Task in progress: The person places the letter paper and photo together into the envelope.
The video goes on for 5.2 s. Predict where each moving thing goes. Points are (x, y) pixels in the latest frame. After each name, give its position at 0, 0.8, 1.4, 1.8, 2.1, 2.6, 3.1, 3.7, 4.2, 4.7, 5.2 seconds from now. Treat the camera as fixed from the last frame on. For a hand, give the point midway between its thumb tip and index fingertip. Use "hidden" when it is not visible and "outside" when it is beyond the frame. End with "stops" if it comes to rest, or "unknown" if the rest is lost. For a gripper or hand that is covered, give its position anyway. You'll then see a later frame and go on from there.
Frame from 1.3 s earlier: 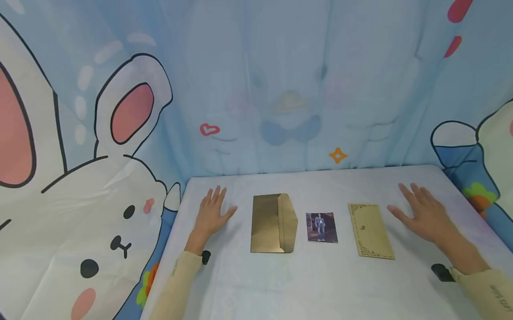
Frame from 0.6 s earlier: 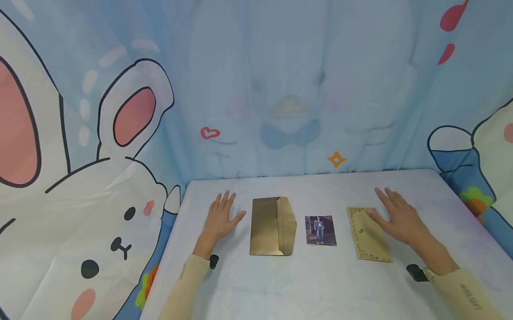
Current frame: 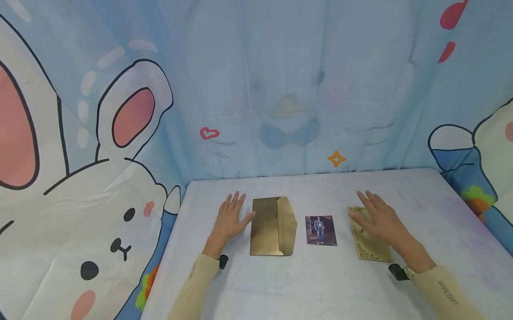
left hand: (264, 202) (274, 204) (284, 208) (288, 211) unknown
right hand: (367, 202) (349, 206) (335, 210) (326, 214) (318, 217) (300, 225) (295, 227) (296, 228) unknown

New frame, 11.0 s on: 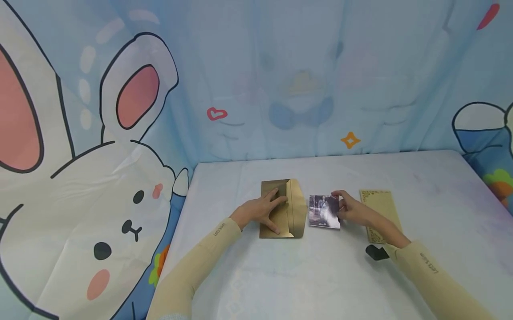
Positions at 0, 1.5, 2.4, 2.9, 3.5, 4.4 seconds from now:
small photo of a person: (324, 212) (312, 210) (305, 208) (301, 208) (297, 208) (292, 209)
right hand: (346, 202) (333, 200) (326, 198) (321, 197) (317, 198) (310, 198)

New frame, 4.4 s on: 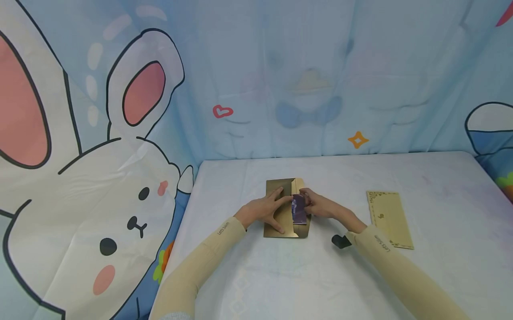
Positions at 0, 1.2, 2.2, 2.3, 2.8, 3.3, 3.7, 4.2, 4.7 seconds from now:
right hand: (315, 198) (308, 199) (305, 203) (305, 203) (305, 201) (313, 201) (323, 202) (339, 203) (355, 202)

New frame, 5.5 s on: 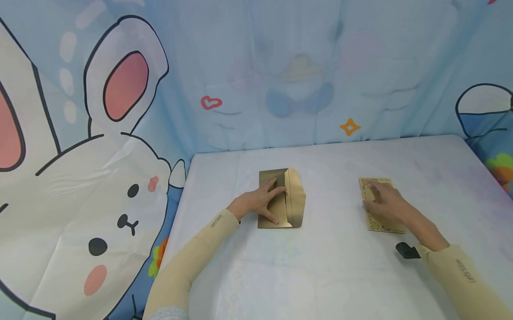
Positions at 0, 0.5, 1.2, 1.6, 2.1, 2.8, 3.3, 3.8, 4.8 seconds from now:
tan letter paper with ornate border: (382, 205) (382, 205) (380, 205) (379, 205) (373, 205) (362, 201) (354, 199) (346, 198) (326, 199)
right hand: (377, 190) (385, 192) (399, 192) (404, 192) (396, 191) (385, 187) (376, 184) (368, 183) (347, 184)

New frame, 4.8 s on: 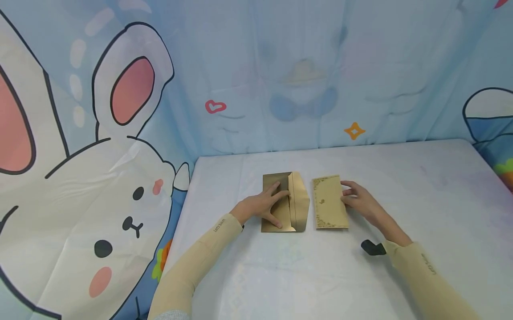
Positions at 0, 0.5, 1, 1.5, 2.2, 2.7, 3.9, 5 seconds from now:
tan letter paper with ornate border: (330, 203) (324, 202) (318, 201) (312, 200) (305, 200) (303, 200) (296, 200) (292, 201)
right hand: (352, 188) (346, 187) (340, 186) (334, 185) (327, 185) (324, 186) (315, 186) (307, 191)

